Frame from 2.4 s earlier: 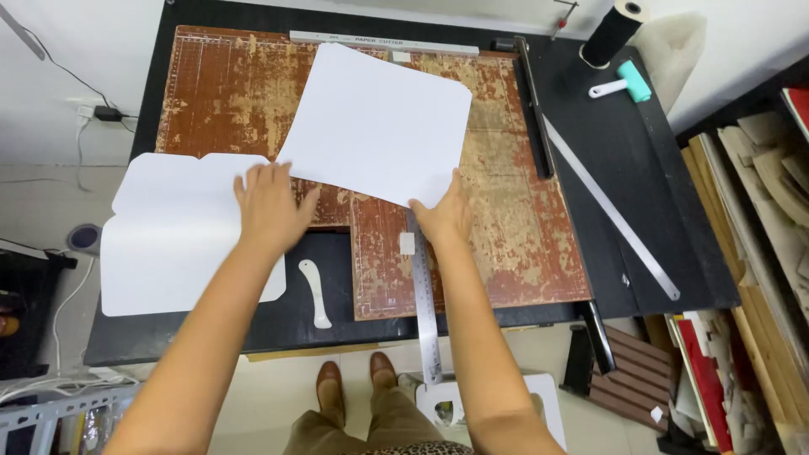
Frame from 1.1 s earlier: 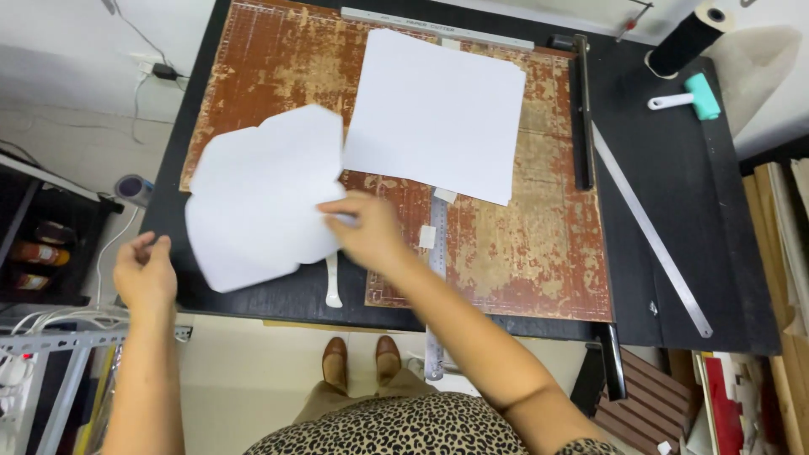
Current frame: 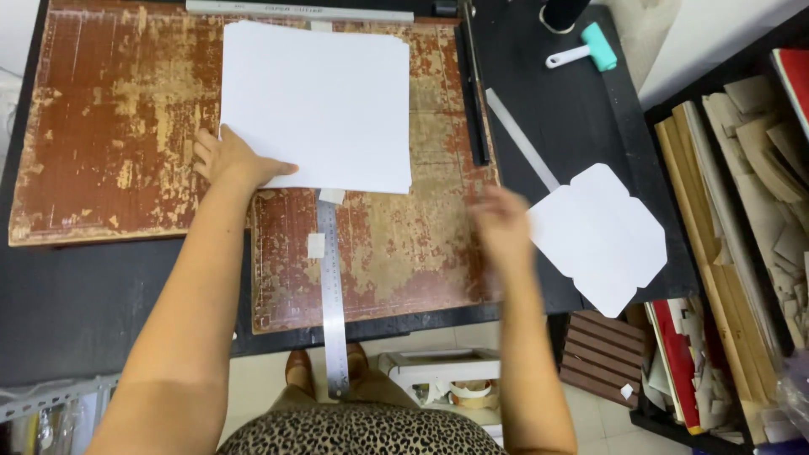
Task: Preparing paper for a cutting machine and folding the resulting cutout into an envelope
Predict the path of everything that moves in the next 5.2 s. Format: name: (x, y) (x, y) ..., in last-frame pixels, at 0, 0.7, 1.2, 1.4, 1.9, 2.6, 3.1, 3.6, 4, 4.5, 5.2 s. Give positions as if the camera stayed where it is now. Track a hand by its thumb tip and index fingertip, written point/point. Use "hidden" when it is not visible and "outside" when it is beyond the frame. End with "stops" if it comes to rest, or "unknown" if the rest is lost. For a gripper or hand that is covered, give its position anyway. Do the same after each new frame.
stack of white paper sheets: (316, 107) (313, 98) (312, 91) (311, 88) (310, 79) (364, 176) (424, 226) (435, 235) stops
left hand: (297, 173)/(227, 129) (326, 183)/(321, 143) (305, 179)/(324, 135) (292, 164)/(326, 133) (291, 159)/(304, 158) (267, 261)/(290, 229) (300, 351)/(330, 307) outside outside outside outside
right hand: (500, 215)/(503, 192) (387, 187)/(363, 160) (386, 174)/(358, 149) (383, 167)/(355, 143) (375, 156)/(369, 155) (464, 244)/(430, 227) (487, 296)/(455, 277) outside outside outside outside

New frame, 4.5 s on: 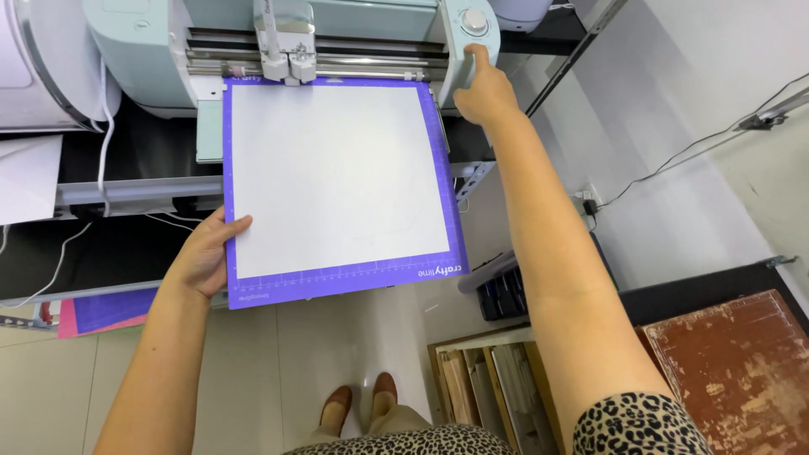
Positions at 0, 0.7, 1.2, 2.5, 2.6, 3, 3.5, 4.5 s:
purple cutting mat: (341, 186) (433, 231) (702, 416) (643, 402) (646, 401) (664, 365) (660, 325) (675, 371)
white envelope cutout: (338, 177) (445, 230) hidden outside outside outside outside outside
white paper offcut border: (253, 263) (365, 323) hidden (704, 445) (704, 437) (693, 374) (685, 323) (729, 384)
left hand: (250, 219)/(260, 201) (399, 331)/(413, 303) outside outside outside (738, 389)/(752, 396) (724, 342)/(735, 342) (786, 408)/(797, 408)
right hand: (469, 99)/(469, 52) (526, 322)/(531, 295) outside outside outside outside outside outside

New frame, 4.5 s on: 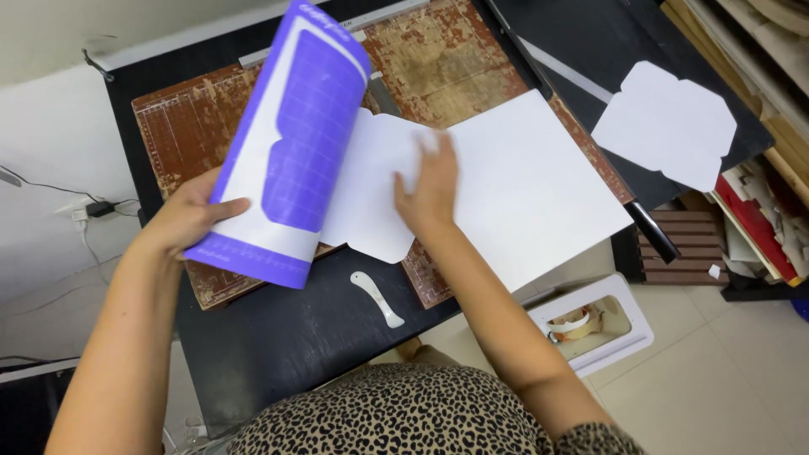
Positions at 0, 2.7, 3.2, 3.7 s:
purple cutting mat: (288, 149) hidden (288, 182) (265, 192)
white envelope cutout: (377, 183) (655, 135) (669, 146) (669, 146)
white paper offcut border: (250, 225) hidden (233, 288) (246, 280)
right hand: (399, 175)/(424, 139) (691, 178)/(702, 183) (447, 190)/(450, 160) (246, 296)/(230, 265)

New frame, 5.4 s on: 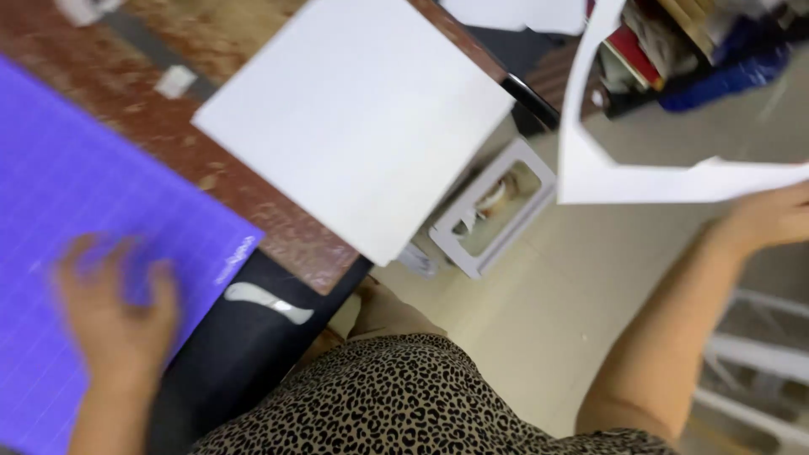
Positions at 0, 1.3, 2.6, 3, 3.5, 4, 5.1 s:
purple cutting mat: (69, 253) (24, 260) stops
square white paper sheet: hidden (373, 116) (215, 133) (74, 226) (63, 255) (49, 249) (52, 259)
left hand: (160, 275)/(135, 248) (417, 225)/(415, 207) (98, 344)/(51, 320) outside outside outside outside

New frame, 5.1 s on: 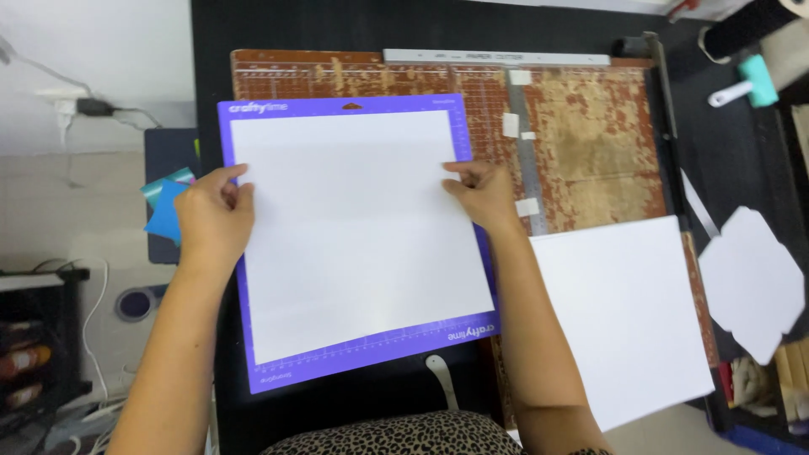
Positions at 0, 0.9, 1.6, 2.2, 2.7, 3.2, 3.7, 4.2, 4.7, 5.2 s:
purple cutting mat: (358, 234) (358, 234) (358, 234) (358, 234) (358, 234) (358, 234) (347, 221) stops
square white paper sheet: (358, 230) (350, 215) (350, 215) (350, 215) (350, 215) (350, 215) (348, 214) (341, 223) stops
teal roller with white handle: (751, 85) hidden (734, 103) (726, 140) (687, 212) (450, 384) (379, 146) (434, 333) (328, 192) (325, 319)
left hand: (245, 188)/(244, 170) (424, 277)/(408, 211) (404, 282)/(401, 215) (406, 275)/(403, 212) (416, 261)/(395, 204) (268, 322)/(209, 269) (279, 289)/(245, 249) (277, 287)/(236, 243) (288, 269)/(236, 224) (284, 271)/(233, 222)
right hand: (448, 185)/(449, 166) (569, 156)/(562, 139) (685, 103)/(708, 92) (695, 159)/(712, 160) (663, 234)/(673, 227) (471, 375)/(464, 329) (418, 144)/(423, 133) (463, 342)/(455, 297) (375, 178)/(394, 182) (368, 314)/(373, 258)

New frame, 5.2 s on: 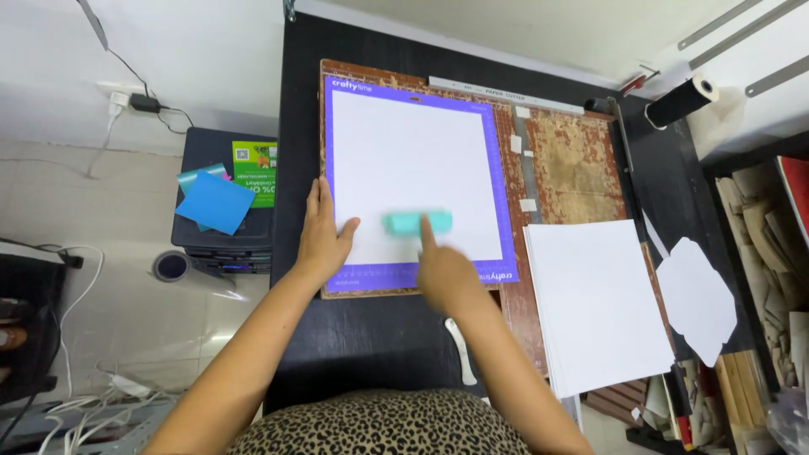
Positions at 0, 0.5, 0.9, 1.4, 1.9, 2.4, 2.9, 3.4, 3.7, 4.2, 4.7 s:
purple cutting mat: (417, 179) (417, 179) (417, 179) (411, 191) (417, 187) (405, 181) outside outside outside outside outside
square white paper sheet: (416, 177) (416, 177) (416, 177) (414, 192) (422, 192) (410, 188) outside outside hidden hidden outside
teal roller with white handle: (420, 226) (375, 175) (358, 148) (471, 283) (587, 249) (573, 263) (573, 263) hidden hidden hidden hidden
left hand: (355, 221)/(322, 177) (360, 278)/(323, 212) (354, 284)/(320, 213) (358, 223)/(312, 194) (340, 218)/(312, 188) (335, 204)/(311, 193) outside outside outside outside outside
right hand: (425, 255)/(428, 217) (394, 194)/(388, 174) (360, 166)/(368, 142) (475, 317)/(480, 278) (547, 245)/(559, 219) (459, 209)/(487, 184) (347, 333)/(328, 312) outside outside outside unknown

